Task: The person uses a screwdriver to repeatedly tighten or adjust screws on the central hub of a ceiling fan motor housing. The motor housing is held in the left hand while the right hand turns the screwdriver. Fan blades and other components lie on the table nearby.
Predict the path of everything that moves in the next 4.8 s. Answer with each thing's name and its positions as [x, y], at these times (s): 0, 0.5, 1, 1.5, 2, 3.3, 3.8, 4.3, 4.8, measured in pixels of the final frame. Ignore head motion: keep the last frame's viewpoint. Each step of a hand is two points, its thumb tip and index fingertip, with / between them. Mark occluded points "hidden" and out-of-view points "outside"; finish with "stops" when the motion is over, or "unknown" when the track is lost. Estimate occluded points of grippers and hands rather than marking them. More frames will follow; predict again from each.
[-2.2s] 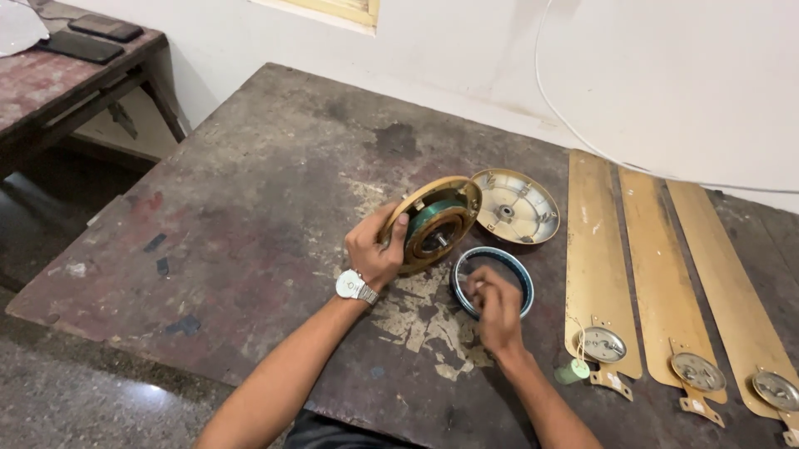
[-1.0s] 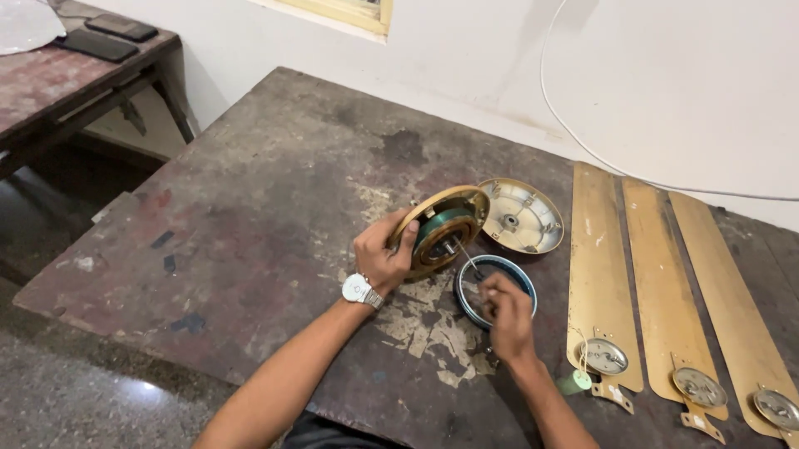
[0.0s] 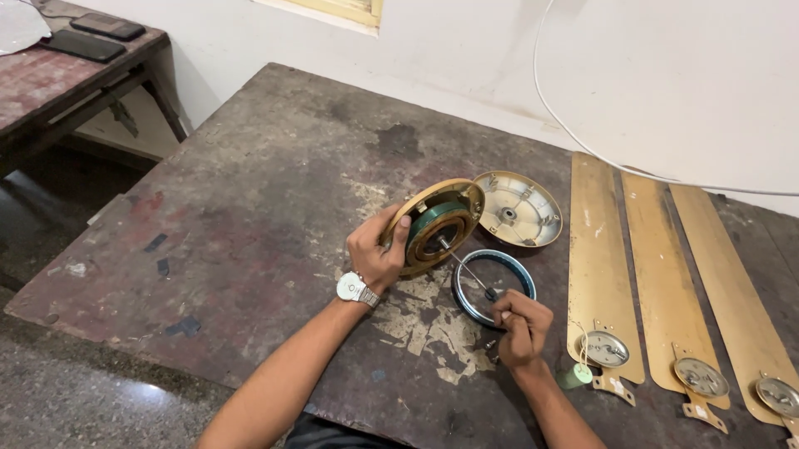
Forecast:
black-handled screwdriver: [488, 292] [482, 288] [478, 289] [479, 288] [482, 282] [467, 282] [460, 282] stops
right hand: [511, 317]/[498, 315] [502, 312]/[493, 311] [499, 318]/[489, 316] [499, 316]/[490, 315] [500, 310]/[489, 308] [490, 299]/[476, 302] [480, 303]/[469, 306] stops

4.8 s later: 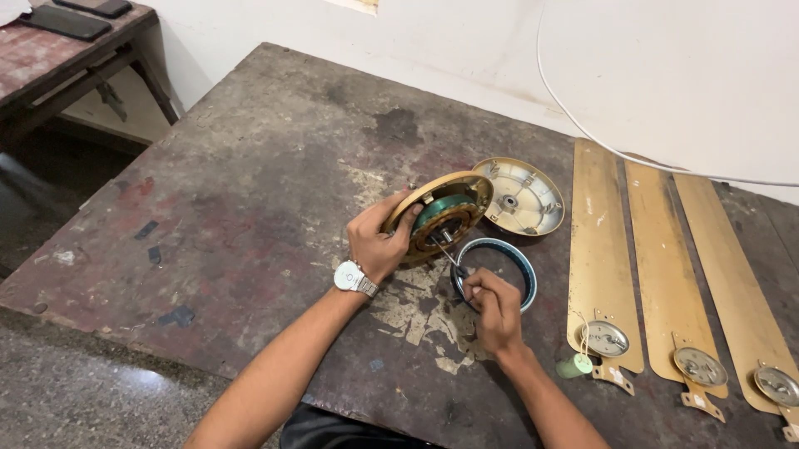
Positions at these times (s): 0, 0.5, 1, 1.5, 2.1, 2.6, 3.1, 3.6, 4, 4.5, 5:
black-handled screwdriver: [461, 272] [465, 271] [465, 268] [472, 268] [480, 263] [486, 268] [474, 274] [481, 265] [468, 270] [475, 274] [480, 264]
right hand: [482, 290]/[470, 295] [486, 289]/[472, 292] [489, 287]/[473, 291] [493, 285]/[477, 288] [499, 281]/[484, 287] [509, 283]/[492, 288] [498, 290]/[483, 295] [501, 283]/[487, 291] [491, 286]/[475, 291] [493, 283]/[478, 292] [502, 279]/[487, 287]

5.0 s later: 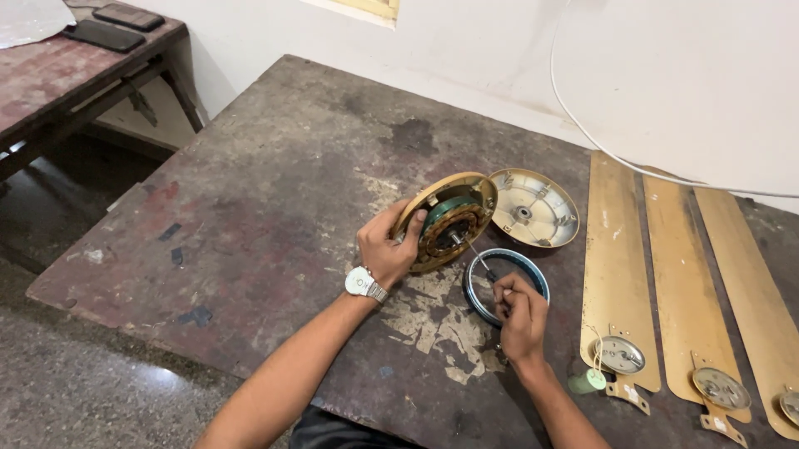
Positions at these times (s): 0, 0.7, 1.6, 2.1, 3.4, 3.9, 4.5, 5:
black-handled screwdriver: [491, 274] [519, 271] [494, 283] [491, 283] [492, 271] [492, 270] [471, 287] [487, 280]
right hand: [513, 290]/[498, 298] [500, 296]/[505, 288] [504, 292]/[482, 288] [498, 282]/[478, 286] [505, 275]/[482, 281] [507, 274]/[484, 282] [488, 277]/[467, 290] [502, 276]/[478, 283]

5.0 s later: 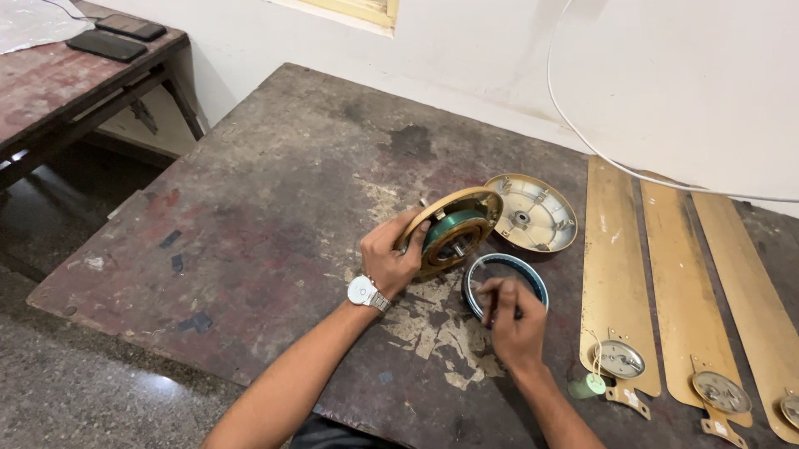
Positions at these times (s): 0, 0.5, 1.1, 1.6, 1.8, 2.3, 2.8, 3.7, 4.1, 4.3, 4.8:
black-handled screwdriver: [488, 287] [478, 292] [481, 290] [490, 274] [471, 288] [472, 290] [472, 294] [474, 293] [474, 291] [475, 290] [492, 292]
right hand: [504, 283]/[480, 290] [489, 287]/[470, 298] [492, 284]/[471, 297] [504, 282]/[484, 291] [484, 290]/[465, 298] [484, 285]/[467, 296] [483, 288]/[467, 299] [480, 293]/[472, 305] [479, 299]/[473, 306] [479, 298]/[478, 302] [494, 286]/[485, 295]

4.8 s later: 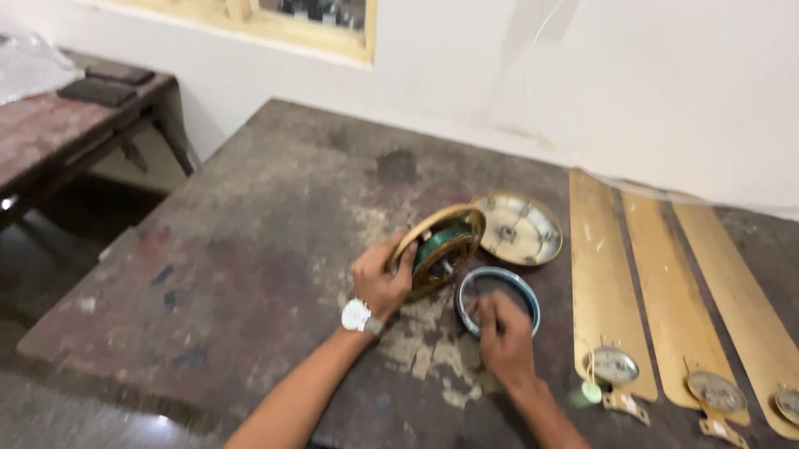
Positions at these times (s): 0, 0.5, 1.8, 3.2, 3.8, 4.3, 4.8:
black-handled screwdriver: [482, 304] [467, 300] [496, 295] [495, 307] [493, 309] [494, 311] [481, 302]
right hand: [484, 298]/[475, 307] [475, 304]/[467, 312] [518, 297]/[499, 317] [515, 312]/[497, 329] [510, 313]/[494, 328] [515, 316]/[494, 328] [495, 304]/[480, 316]

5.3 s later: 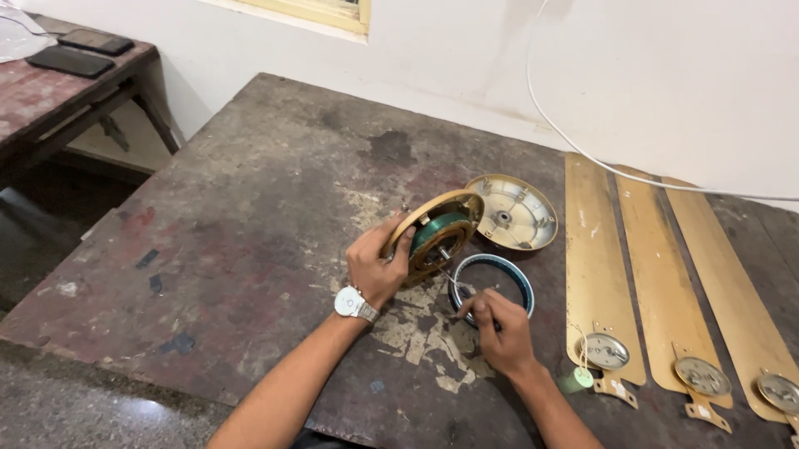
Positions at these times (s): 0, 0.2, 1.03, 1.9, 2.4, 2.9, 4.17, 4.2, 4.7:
black-handled screwdriver: [469, 296] [480, 287] [485, 288] [464, 303] [467, 297] [479, 292] [482, 278] [479, 287] [490, 290]
right hand: [477, 299]/[466, 310] [484, 291]/[474, 298] [491, 288]/[478, 302] [470, 302]/[469, 311] [472, 303]/[471, 311] [484, 292]/[483, 302] [479, 293]/[481, 301] [479, 292]/[482, 303] [508, 293]/[499, 311]

